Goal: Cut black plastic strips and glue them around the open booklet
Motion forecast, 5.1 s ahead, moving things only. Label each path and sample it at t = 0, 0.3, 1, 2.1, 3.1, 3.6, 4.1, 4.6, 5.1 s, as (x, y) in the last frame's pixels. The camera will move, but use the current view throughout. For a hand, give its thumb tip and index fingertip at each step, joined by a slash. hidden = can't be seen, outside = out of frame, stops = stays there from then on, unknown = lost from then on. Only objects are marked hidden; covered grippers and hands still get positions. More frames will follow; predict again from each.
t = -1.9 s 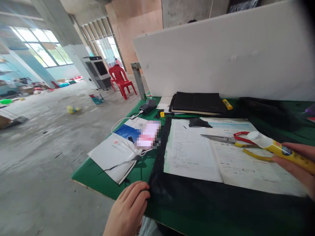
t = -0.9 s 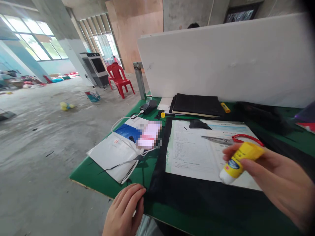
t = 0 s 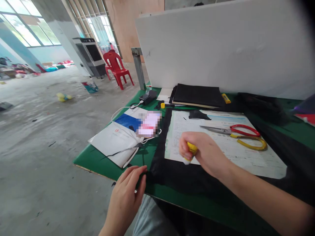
yellow glue stick: (190, 152) (215, 140) (232, 141) (240, 143) (240, 143) (240, 143) (240, 143) (231, 140) (214, 140)
large black plastic sheet: (207, 182) (212, 180) (213, 179) (210, 158) (215, 158) (215, 159) (206, 159) (214, 160) (208, 160)
left hand: (144, 178)/(148, 169) (141, 178)/(147, 166) (159, 189)/(160, 171) (167, 180)/(170, 161) (164, 165)/(167, 154) (166, 160)/(167, 155) (164, 163)/(167, 155) (162, 162)/(167, 155) (161, 162)/(167, 155)
right hand: (181, 138)/(189, 154) (214, 147)/(212, 141) (236, 147)/(231, 137) (234, 157)/(230, 155) (170, 188)/(170, 157) (184, 192)/(183, 162) (223, 159)/(215, 151) (232, 142)/(233, 141) (206, 129)/(196, 128)

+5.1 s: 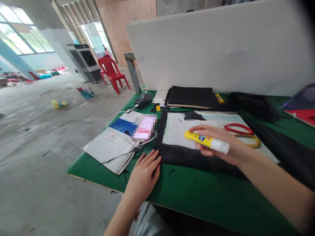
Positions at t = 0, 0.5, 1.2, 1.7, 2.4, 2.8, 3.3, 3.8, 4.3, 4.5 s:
yellow glue stick: (207, 141) (171, 150) (177, 155) (194, 160) (205, 164) (178, 160) (204, 160) (207, 158) (165, 154) (172, 156)
large black plastic sheet: (204, 161) (211, 159) (213, 158) (220, 158) (195, 157) (213, 160) (192, 157) (193, 157) (210, 160) (213, 160)
right hand: (198, 131)/(190, 130) (165, 158)/(167, 161) (174, 161)/(180, 164) (190, 164)/(191, 165) (199, 167)/(202, 167) (175, 164)/(176, 162) (198, 164)/(199, 164) (198, 164)/(199, 161) (163, 160)/(169, 160) (169, 161)/(175, 162)

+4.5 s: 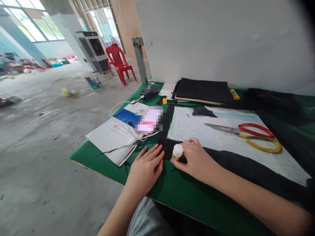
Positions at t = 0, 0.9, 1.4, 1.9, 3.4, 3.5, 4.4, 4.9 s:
yellow glue stick: (177, 153) (213, 157) (210, 157) (202, 160) (221, 161) stops
large black plastic sheet: (224, 162) (198, 156) (237, 165) (234, 165) (207, 158) stops
thin black plastic strip: (121, 147) (121, 147) (121, 147) (121, 147) (125, 131) (124, 129) (110, 154) (115, 152)
left hand: (161, 160)/(167, 153) (162, 162)/(166, 152) (163, 162)/(169, 153) (163, 162)/(169, 157) (118, 134)/(119, 135) (117, 133)/(119, 133) (142, 134)/(139, 136) (139, 132)/(138, 131)
right hand: (173, 158)/(180, 160) (213, 167)/(218, 167) (196, 162)/(198, 159) (197, 163)/(200, 165) (214, 167)/(217, 171) stops

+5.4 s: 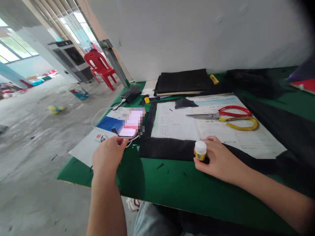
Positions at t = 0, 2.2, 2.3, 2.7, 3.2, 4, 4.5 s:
yellow glue stick: (200, 151) (202, 149) (204, 147) (222, 127) (280, 117) (231, 118) (238, 113)
large black plastic sheet: (187, 149) (187, 149) (187, 149) (187, 149) (187, 149) (187, 149) (213, 149)
right hand: (196, 157)/(201, 160) (197, 157)/(200, 158) (198, 156)/(200, 156) (210, 130)/(208, 135) (245, 122)/(245, 121) (220, 120)/(224, 119) (230, 111)/(232, 111)

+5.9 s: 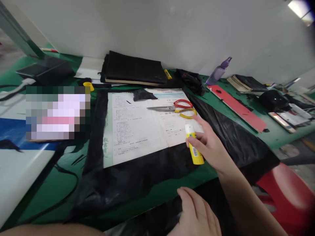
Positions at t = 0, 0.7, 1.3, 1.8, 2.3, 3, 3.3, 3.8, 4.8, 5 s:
yellow glue stick: (194, 145) (229, 141) (219, 112) (191, 105) (181, 110) stops
large black plastic sheet: (165, 165) (161, 163) (161, 161) (160, 161) (157, 161) (159, 162) (159, 162) (160, 163) (174, 154) (173, 151)
left hand: (212, 220)/(203, 199) (191, 176)/(192, 161) (183, 175)/(184, 162) (183, 176)/(184, 162) (183, 174)/(188, 161) (188, 175)/(190, 161) (188, 175)/(191, 161) (189, 176)/(190, 162) (166, 168)/(165, 168) (154, 150)/(160, 152)
right hand: (189, 135)/(191, 120) (233, 133)/(231, 122) (210, 115)/(221, 106) (186, 107)/(191, 100) (178, 113)/(181, 105) (177, 115)/(178, 109) (177, 117)/(178, 111) (176, 117)/(177, 111) (194, 106)/(199, 101) (204, 112)/(205, 113)

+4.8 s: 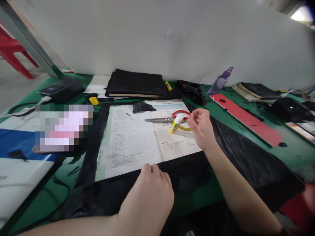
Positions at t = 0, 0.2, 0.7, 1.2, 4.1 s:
scissors with red and yellow handles: (171, 120) (171, 120) (171, 120) (171, 120) (156, 127)
large black plastic sheet: (172, 168) (171, 165) (165, 158) (161, 173) (161, 173)
left hand: (156, 186)/(156, 186) (145, 166)/(151, 167) (142, 170)/(153, 163) (152, 226)/(162, 202) unknown
right hand: (186, 120)/(192, 114) (193, 127)/(196, 128) (169, 165)/(173, 165) (181, 152)/(174, 148) (161, 139)/(166, 133)

